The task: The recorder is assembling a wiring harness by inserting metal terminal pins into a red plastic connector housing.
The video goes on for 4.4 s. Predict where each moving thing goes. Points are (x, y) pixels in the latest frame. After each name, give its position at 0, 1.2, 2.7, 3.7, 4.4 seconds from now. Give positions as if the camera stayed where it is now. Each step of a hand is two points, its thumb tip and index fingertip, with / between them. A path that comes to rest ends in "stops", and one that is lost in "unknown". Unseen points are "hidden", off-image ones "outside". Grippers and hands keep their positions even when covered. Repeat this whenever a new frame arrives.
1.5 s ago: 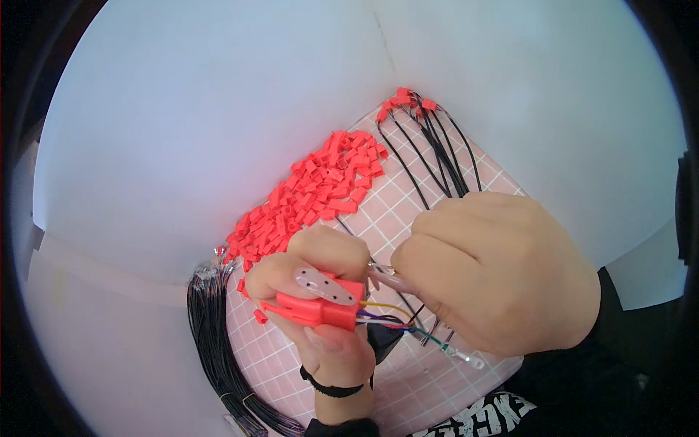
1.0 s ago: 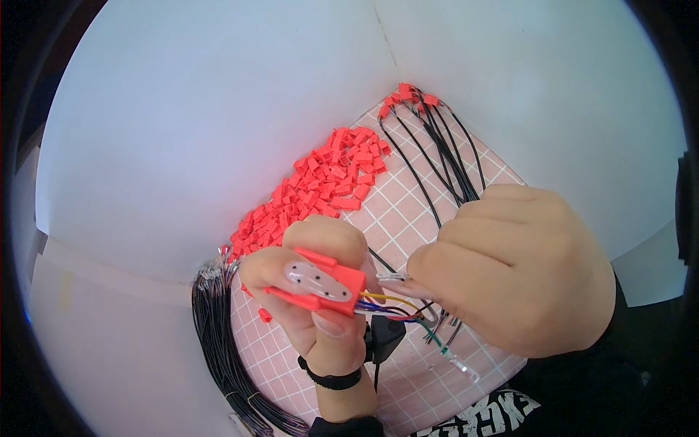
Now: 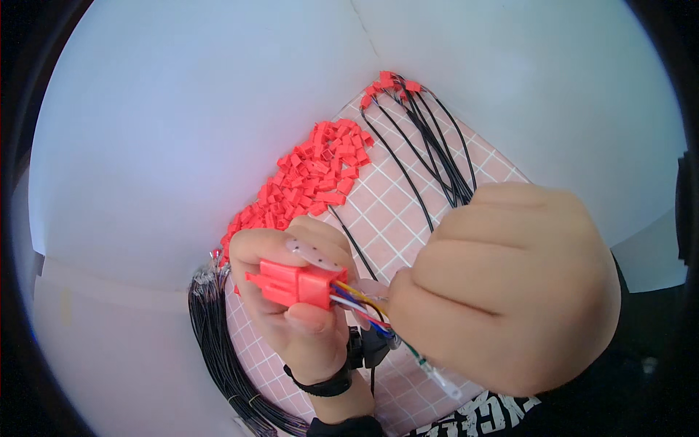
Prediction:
red plastic connector housing: (299, 284) (315, 248) (279, 258) (260, 283) (282, 303)
black cable with colored wires and metal terminals: (378, 320) (395, 303) (350, 278) (352, 285) (344, 296)
left hand: (310, 321)/(289, 244) (326, 233)/(330, 223) (217, 263)/(319, 276) (240, 315)/(285, 238) (318, 337)/(259, 247)
right hand: (425, 325)/(415, 293) (407, 281)/(397, 257) (327, 239)/(306, 220) (329, 246)/(318, 240) (355, 312)/(362, 279)

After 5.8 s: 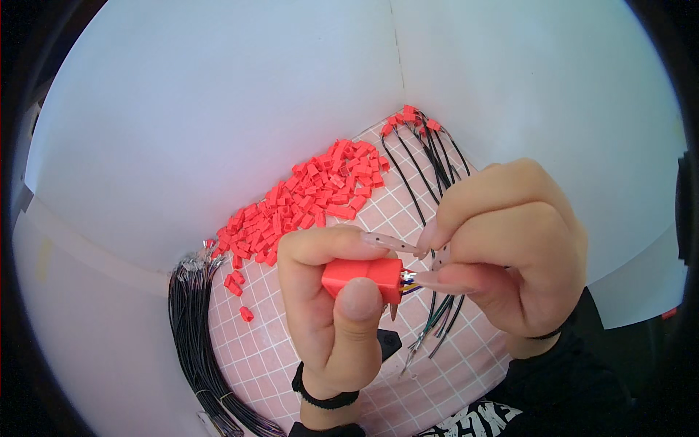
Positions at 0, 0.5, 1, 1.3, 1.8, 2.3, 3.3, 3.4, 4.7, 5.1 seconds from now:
red plastic connector housing: (366, 275) (384, 279) (387, 288) (388, 286) (377, 277) (382, 279) (370, 273) (372, 273) stops
black cable with colored wires and metal terminals: (415, 285) (417, 285) (424, 294) (424, 333) (407, 292) (416, 280) (402, 277) (404, 276) (408, 320) (428, 270)
left hand: (362, 292)/(350, 237) (358, 275)/(365, 236) (348, 275)/(359, 245) (350, 266)/(370, 245) (348, 254)/(357, 237) (352, 277)/(342, 253) (341, 262)/(340, 242) (339, 261)/(341, 243) (353, 289)/(339, 248) (342, 299)/(341, 245)
right hand: (415, 288)/(452, 249) (413, 307)/(451, 264) (401, 312)/(445, 269) (389, 304)/(451, 269) (411, 271)/(442, 260) (394, 311)/(445, 266) (388, 299)/(421, 254) (392, 291)/(425, 250) (388, 293)/(420, 254) (405, 324)/(416, 257)

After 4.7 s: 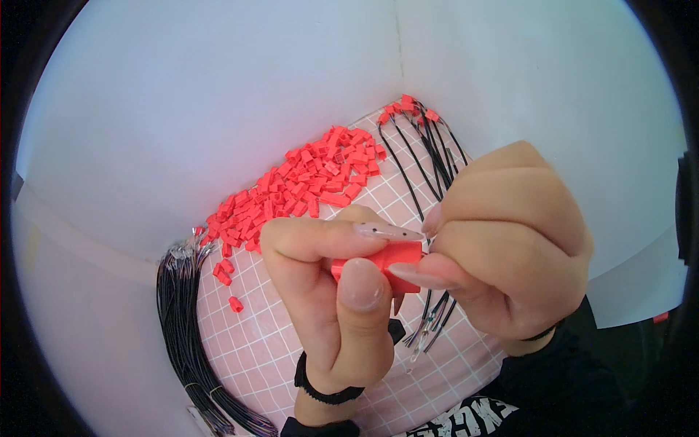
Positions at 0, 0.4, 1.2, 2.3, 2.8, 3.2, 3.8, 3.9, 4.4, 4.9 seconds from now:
red plastic connector housing: (391, 262) (389, 265) (380, 252) (388, 272) (411, 242) (400, 247) (397, 254) (397, 243) (391, 237) (390, 241)
black cable with colored wires and metal terminals: (426, 317) (449, 260) (452, 251) (445, 324) (451, 306) (450, 252) (437, 292) (440, 280) (434, 245) (426, 254)
left hand: (366, 281)/(344, 234) (354, 294)/(346, 231) (331, 245)/(343, 212) (344, 252)/(373, 233) (374, 226)/(386, 211) (355, 234)/(367, 211) (361, 245)/(362, 228) (365, 225)/(374, 220) (323, 199)/(383, 204) (351, 216)/(372, 216)
right hand: (402, 286)/(438, 242) (423, 322)/(431, 246) (414, 285)/(445, 237) (424, 295)/(478, 278) (416, 253)/(458, 225) (446, 255)/(455, 240) (414, 283)/(439, 246) (411, 264)/(438, 232) (424, 243)/(438, 219) (402, 260)/(426, 222)

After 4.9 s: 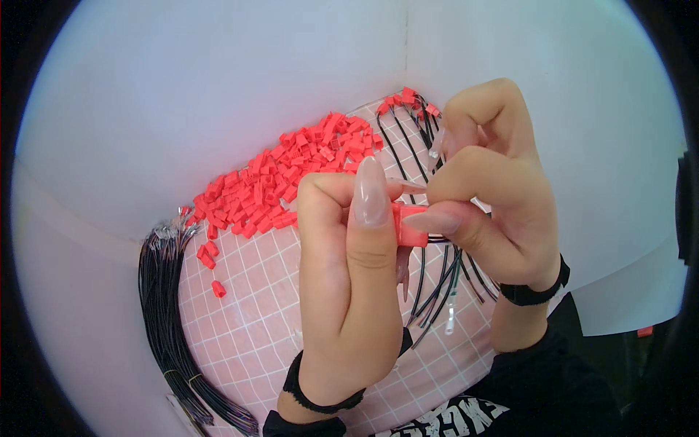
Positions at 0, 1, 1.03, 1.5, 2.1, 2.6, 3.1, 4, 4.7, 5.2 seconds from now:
red plastic connector housing: (406, 224) (363, 248) (366, 247) (376, 252) (328, 255) (356, 263) (387, 250) (367, 251) (363, 244) (371, 247)
black cable with colored wires and metal terminals: (443, 240) (426, 257) (428, 258) (432, 273) (393, 304) (417, 294) (416, 260) (419, 265) (427, 260) (420, 263)
left hand: (369, 192)/(386, 197) (323, 164)/(314, 226) (326, 163)/(316, 227) (331, 165)/(332, 230) (256, 188)/(315, 240) (309, 172)/(332, 222) (348, 173)/(347, 237) (316, 170)/(355, 238) (287, 169)/(366, 245) (299, 179)/(362, 238)
right hand: (419, 245)/(441, 208) (441, 207)/(417, 171) (444, 217)/(420, 180) (444, 261)/(421, 216) (486, 297)/(449, 292) (426, 252)/(420, 220) (433, 262)/(425, 218) (408, 232)/(417, 211) (391, 223)/(451, 50) (394, 278)/(419, 102)

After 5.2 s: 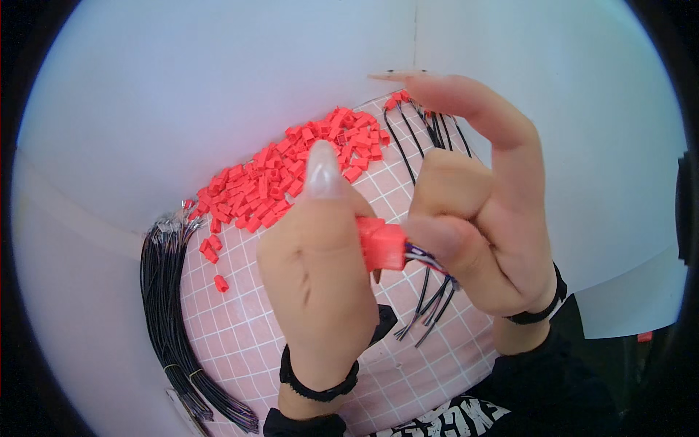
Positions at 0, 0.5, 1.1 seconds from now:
red plastic connector housing: (381, 245) (365, 257) (379, 259)
black cable with colored wires and metal terminals: (433, 262) (420, 272) (440, 279)
left hand: (309, 173)/(372, 235) (299, 215)/(340, 173) (332, 182)/(361, 242)
right hand: (406, 277)/(436, 96) (410, 280)/(432, 252) (424, 254)/(450, 255)

